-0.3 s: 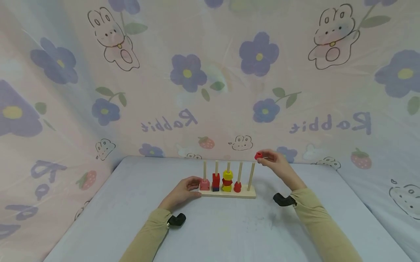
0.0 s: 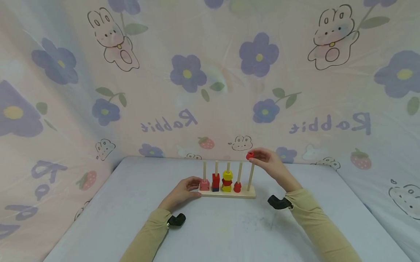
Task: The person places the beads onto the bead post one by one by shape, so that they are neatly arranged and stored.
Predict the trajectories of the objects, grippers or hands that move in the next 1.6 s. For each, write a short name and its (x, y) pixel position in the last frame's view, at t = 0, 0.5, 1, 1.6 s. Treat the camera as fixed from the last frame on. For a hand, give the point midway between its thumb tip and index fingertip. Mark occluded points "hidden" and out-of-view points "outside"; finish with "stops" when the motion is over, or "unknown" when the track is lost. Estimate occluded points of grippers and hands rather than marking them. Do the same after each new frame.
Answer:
red wooden bead: (250, 156) (242, 160) (240, 168) (238, 182)
right hand: (251, 157) (243, 163) (241, 169) (240, 183)

